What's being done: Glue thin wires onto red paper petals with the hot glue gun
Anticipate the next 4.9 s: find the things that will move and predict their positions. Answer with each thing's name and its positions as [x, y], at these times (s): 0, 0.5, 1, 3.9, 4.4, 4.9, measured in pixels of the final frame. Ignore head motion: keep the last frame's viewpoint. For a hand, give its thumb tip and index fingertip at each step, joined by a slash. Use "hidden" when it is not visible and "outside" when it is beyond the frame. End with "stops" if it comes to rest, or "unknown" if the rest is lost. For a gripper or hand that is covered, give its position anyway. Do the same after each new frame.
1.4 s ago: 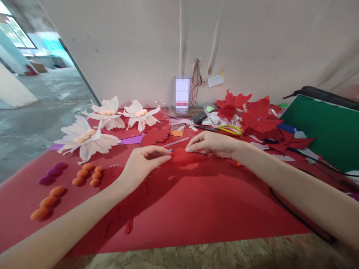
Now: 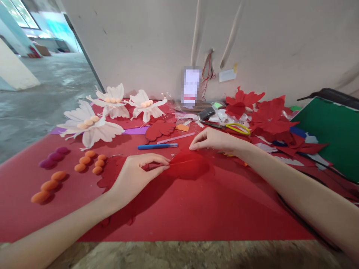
thin red paper petal: [188, 168] [185, 171] [183, 175] [192, 191] stops
scalloped red paper petal: [191, 157] [188, 145] [178, 149] [194, 143] stops
blue pen: [158, 146] [158, 146] [151, 148] [184, 142] stops
left hand: [169, 166]/[169, 169] [176, 183]/[178, 194] [175, 186]/[178, 197] unknown
right hand: [188, 150]/[191, 152] [186, 135]/[183, 135] [160, 149]/[159, 148] [199, 126]/[202, 125] unknown

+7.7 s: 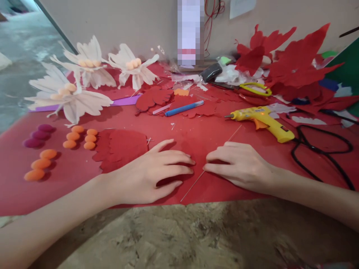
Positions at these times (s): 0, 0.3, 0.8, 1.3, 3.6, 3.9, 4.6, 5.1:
thin wire: [211, 164] [211, 163] [212, 160] [212, 160] [221, 152] [222, 147] [224, 140] [224, 128]
scissors with red and yellow handles: [243, 90] [243, 90] [243, 90] [243, 90] [243, 90] [243, 90] [242, 88] [252, 72]
left hand: [177, 179]/[191, 177] [188, 194]/[197, 184] [187, 190]/[196, 185] [186, 190]/[196, 185] [205, 153]/[204, 161] [203, 149]/[202, 159] [202, 150]/[199, 159] [203, 142]/[198, 150]
right hand: [215, 164]/[206, 169] [215, 165]/[206, 170] [216, 156]/[212, 159] [214, 157]/[211, 161] unknown

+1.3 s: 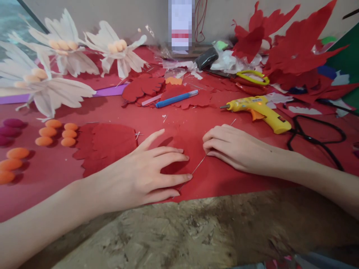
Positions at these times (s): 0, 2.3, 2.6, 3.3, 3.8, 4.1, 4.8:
thin wire: [206, 155] [215, 145] [216, 140] [219, 133] [219, 119] [218, 117] [215, 120]
scissors with red and yellow handles: [240, 78] [240, 78] [240, 78] [239, 76] [250, 58] [254, 55] [260, 62]
left hand: [178, 188]/[189, 181] [198, 148]/[198, 156] [196, 143]/[195, 154] [195, 144]/[192, 154] [196, 135]/[191, 144] stops

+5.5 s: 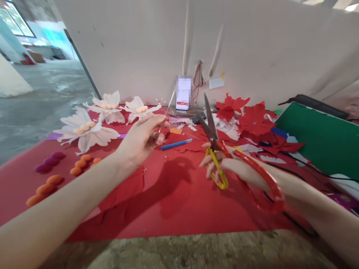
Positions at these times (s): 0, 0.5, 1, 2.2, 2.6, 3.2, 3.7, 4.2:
thin wire: [167, 114] [202, 132] [202, 139] [173, 163] [172, 165] [185, 182] [182, 179] [183, 178]
scissors with red and yellow handles: [224, 143] [212, 168] [211, 169] [219, 128] [219, 132] stops
left hand: [166, 120]/[166, 124] [188, 146]/[190, 152] [195, 151]/[186, 161] [182, 143]/[180, 147] [181, 146]/[179, 147] [189, 160]/[186, 160] [168, 166]/[184, 158] [185, 196]/[181, 161]

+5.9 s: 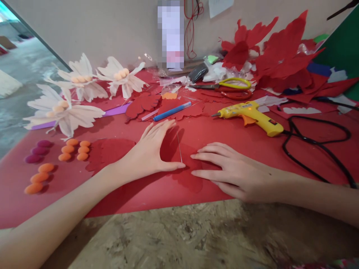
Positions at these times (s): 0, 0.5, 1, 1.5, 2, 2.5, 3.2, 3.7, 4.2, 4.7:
thin wire: [180, 149] [180, 151] [181, 151] [180, 150] [180, 153] [189, 163] [191, 162] stops
left hand: [186, 166]/[178, 125] [160, 126]/[160, 119] [187, 170]/[180, 128] [184, 166]/[180, 128] [185, 171]/[180, 124] [197, 192]/[192, 132] [201, 187]/[192, 135] [203, 189]/[195, 137] [195, 181]/[191, 133] [195, 182]/[192, 137]
right hand: [213, 178]/[191, 175] [212, 178]/[187, 169] [211, 178]/[190, 167] [211, 178]/[190, 168] [211, 178]/[191, 169] stops

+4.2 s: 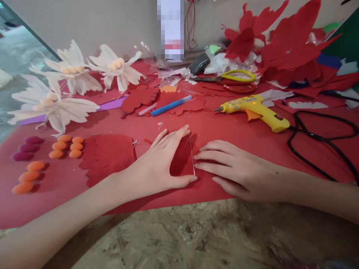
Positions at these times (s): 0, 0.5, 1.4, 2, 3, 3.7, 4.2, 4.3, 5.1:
yellow hot glue gun: [255, 110] [255, 110] [255, 110] [255, 110] [255, 110] [262, 97] [238, 112] [236, 119] [236, 130]
left hand: [196, 179]/[192, 128] [196, 180]/[193, 133] [186, 164]/[185, 123] [197, 185]/[194, 138] [198, 186]/[192, 149] [197, 185]/[191, 153] [199, 188]/[192, 153] [199, 188]/[192, 149] [200, 189]/[193, 148]
right hand: [214, 177]/[195, 169] [213, 176]/[194, 168] [213, 177]/[194, 167] [213, 177]/[194, 168] [243, 126]/[230, 114] [265, 110]/[266, 103] [230, 139]/[244, 111] [228, 143]/[240, 114] [233, 146]/[246, 140]

